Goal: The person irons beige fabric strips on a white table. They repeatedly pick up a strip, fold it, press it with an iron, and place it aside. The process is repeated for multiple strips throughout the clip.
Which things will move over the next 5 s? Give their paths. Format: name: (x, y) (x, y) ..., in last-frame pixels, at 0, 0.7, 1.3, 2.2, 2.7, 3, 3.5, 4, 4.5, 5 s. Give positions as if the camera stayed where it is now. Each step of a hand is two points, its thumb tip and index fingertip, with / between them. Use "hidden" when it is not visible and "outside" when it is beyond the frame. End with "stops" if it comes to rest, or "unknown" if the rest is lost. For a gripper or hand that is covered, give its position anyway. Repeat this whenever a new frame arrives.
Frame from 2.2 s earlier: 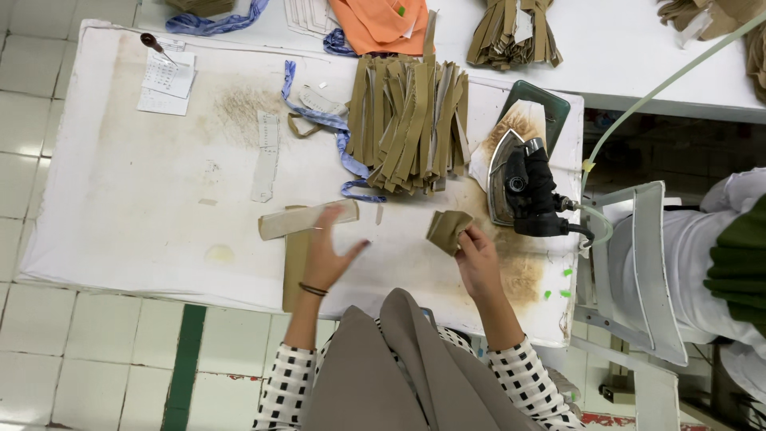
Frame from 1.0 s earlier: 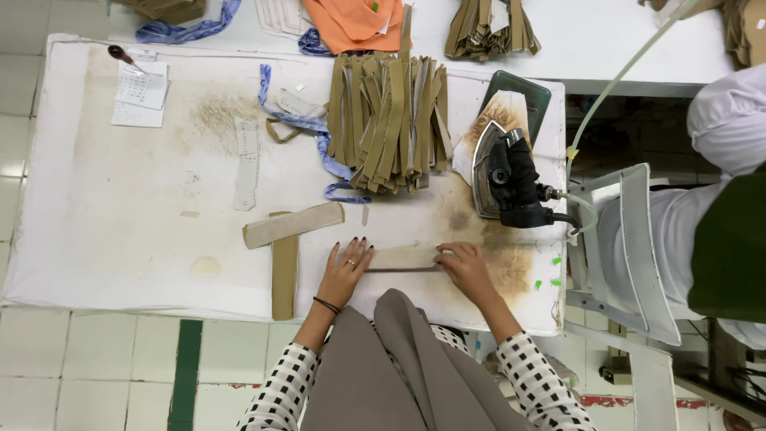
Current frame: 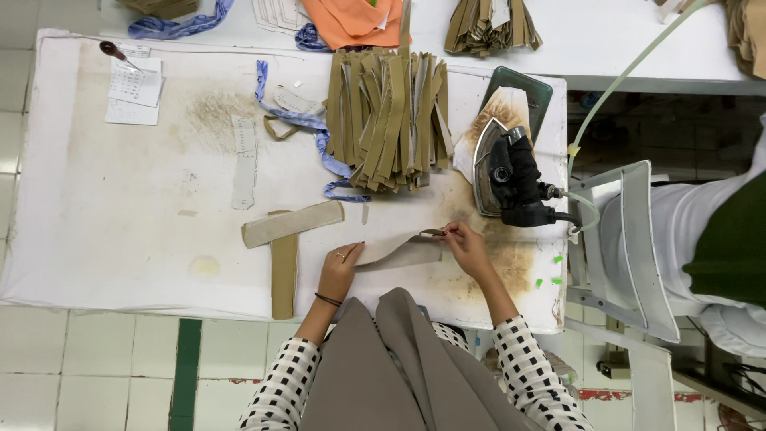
beige fabric strip: (405, 256) (405, 256) (405, 256) (393, 251) (393, 249) (392, 249) (391, 250) (390, 251) (393, 250) (400, 253)
beige fabric strip: (393, 247) (391, 270) (391, 264) (395, 256) (394, 253) (393, 253) (392, 253) (391, 254) (393, 254) (401, 255)
left hand: (353, 254)/(362, 245) (337, 287)/(348, 271) (342, 271)/(337, 260) (344, 259)/(336, 252) (344, 258)/(336, 253) (343, 257)/(335, 253) (341, 258)/(334, 255) (341, 256)/(337, 255) (387, 286)/(388, 262) (378, 272)/(375, 254)
right hand: (445, 234)/(443, 231) (434, 265)/(441, 251) (439, 257)/(440, 246) (444, 248)/(445, 247) (443, 244)/(443, 245) (441, 245)/(442, 246) (441, 246)/(442, 246) (439, 247)/(441, 247) (407, 276)/(407, 253) (428, 263)/(432, 246)

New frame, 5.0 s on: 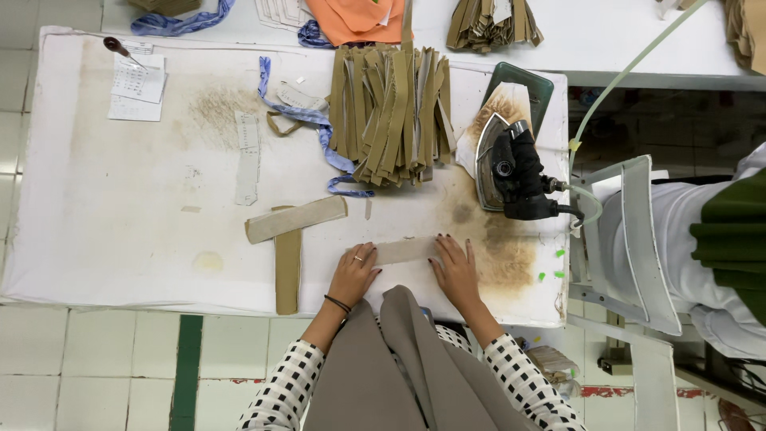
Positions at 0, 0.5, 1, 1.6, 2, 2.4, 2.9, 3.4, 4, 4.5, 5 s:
left hand: (379, 269)/(376, 251) (386, 253)/(386, 250) (356, 256)/(357, 256) (349, 256)/(343, 260) (347, 257)/(343, 260) (345, 255)/(343, 259) (363, 255)/(363, 253) (389, 265)/(394, 244) (390, 272)/(394, 247) stops
right hand: (429, 259)/(434, 242) (400, 268)/(403, 253) (431, 249)/(429, 247) (436, 241)/(443, 242) (435, 241)/(444, 243) (436, 240)/(445, 244) (435, 242)/(430, 242) (411, 260)/(408, 239) (411, 243)/(409, 230) (503, 143)/(530, 137) (523, 147)/(536, 154)

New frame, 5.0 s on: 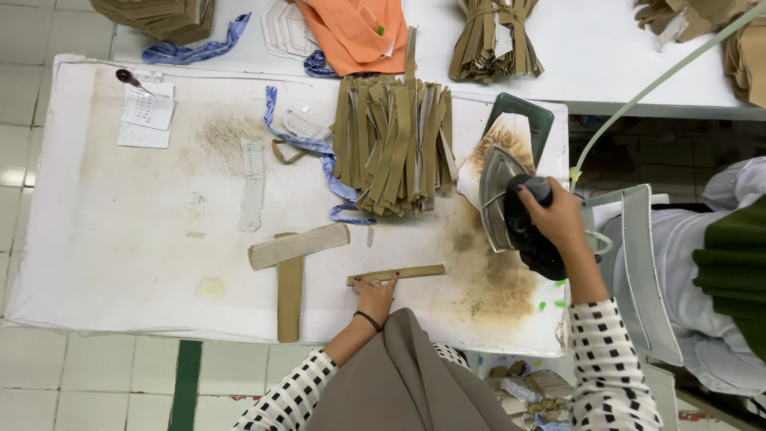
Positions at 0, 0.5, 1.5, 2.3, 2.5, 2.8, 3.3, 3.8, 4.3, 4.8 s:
black steam iron: (522, 213) (469, 279) (441, 278) (402, 286) (394, 285) (385, 282) (388, 285) (421, 287) (500, 291) (519, 239)
beige fabric strip: (396, 274) (391, 276) (359, 297) hidden hidden hidden hidden (306, 386) (306, 386) (377, 302)
left hand: (391, 298)/(395, 276) (385, 294)/(396, 274) (348, 285)/(352, 282) (325, 263)/(322, 259) (288, 271)/(287, 267) (279, 290)/(277, 286) (282, 299)/(281, 294) (283, 293)/(282, 287) (312, 276)/(313, 270) (351, 280)/(350, 273)
right hand: (522, 187)/(536, 193) (445, 296)/(454, 275) (412, 296)/(422, 276) (372, 302)/(380, 279) (363, 307)/(371, 284) (353, 300)/(364, 278) (355, 301)/(367, 278) (390, 297)/(400, 275) (478, 280)/(494, 267) (513, 204)/(527, 211)

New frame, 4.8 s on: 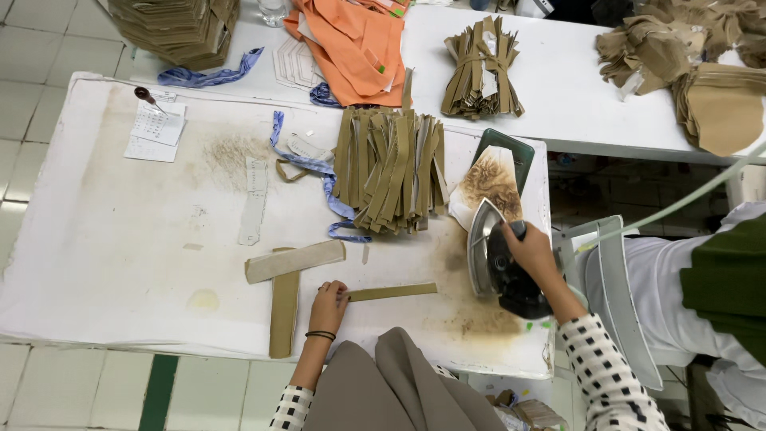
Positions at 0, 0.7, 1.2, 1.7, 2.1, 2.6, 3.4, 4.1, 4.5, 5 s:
black steam iron: (507, 260) (496, 229) stops
beige fabric strip: (390, 291) (365, 280) (364, 289) (387, 300) (392, 307) (397, 267) (449, 320) (446, 313) (426, 296) (410, 282)
beige fabric strip: hidden hidden hidden hidden hidden (323, 295) (275, 278) stops
left hand: (346, 297)/(346, 291) (341, 297)/(340, 296) (343, 296)/(342, 295) (343, 301)/(341, 299) (344, 302)/(341, 300) (278, 317)/(273, 318) (392, 317)/(399, 307) (377, 307)/(375, 302) (364, 293)/(365, 293) (350, 296)/(348, 292)
right hand: (502, 226)/(515, 233) (419, 238)/(431, 228) (362, 286)/(364, 279) (348, 295)/(347, 293) (348, 299)/(350, 299) (435, 237)/(433, 234) (436, 268)/(436, 246) (438, 274)/(436, 255) (431, 291)/(427, 280) (430, 295)/(432, 293)

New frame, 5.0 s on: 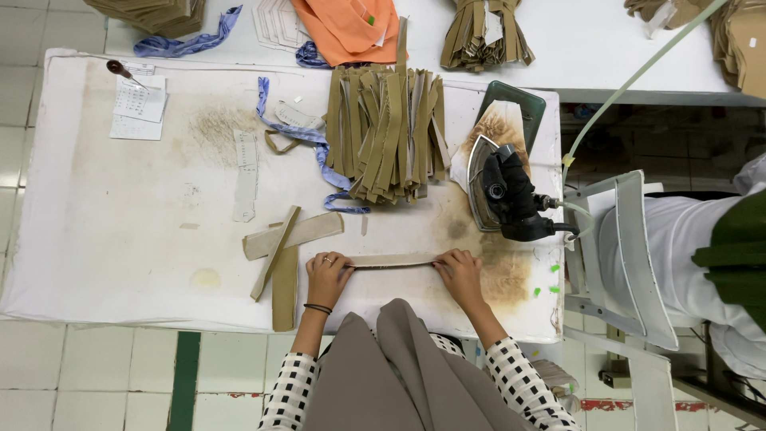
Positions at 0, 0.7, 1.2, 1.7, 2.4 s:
left hand: (352, 268)/(350, 264) (347, 262)/(342, 266) (360, 271)/(365, 266) (396, 291)/(388, 258) (394, 290)/(387, 258)
right hand: (434, 264)/(436, 262) (436, 257)/(443, 260) (434, 263)/(429, 260) (407, 286)/(415, 256) (497, 181)/(528, 163)

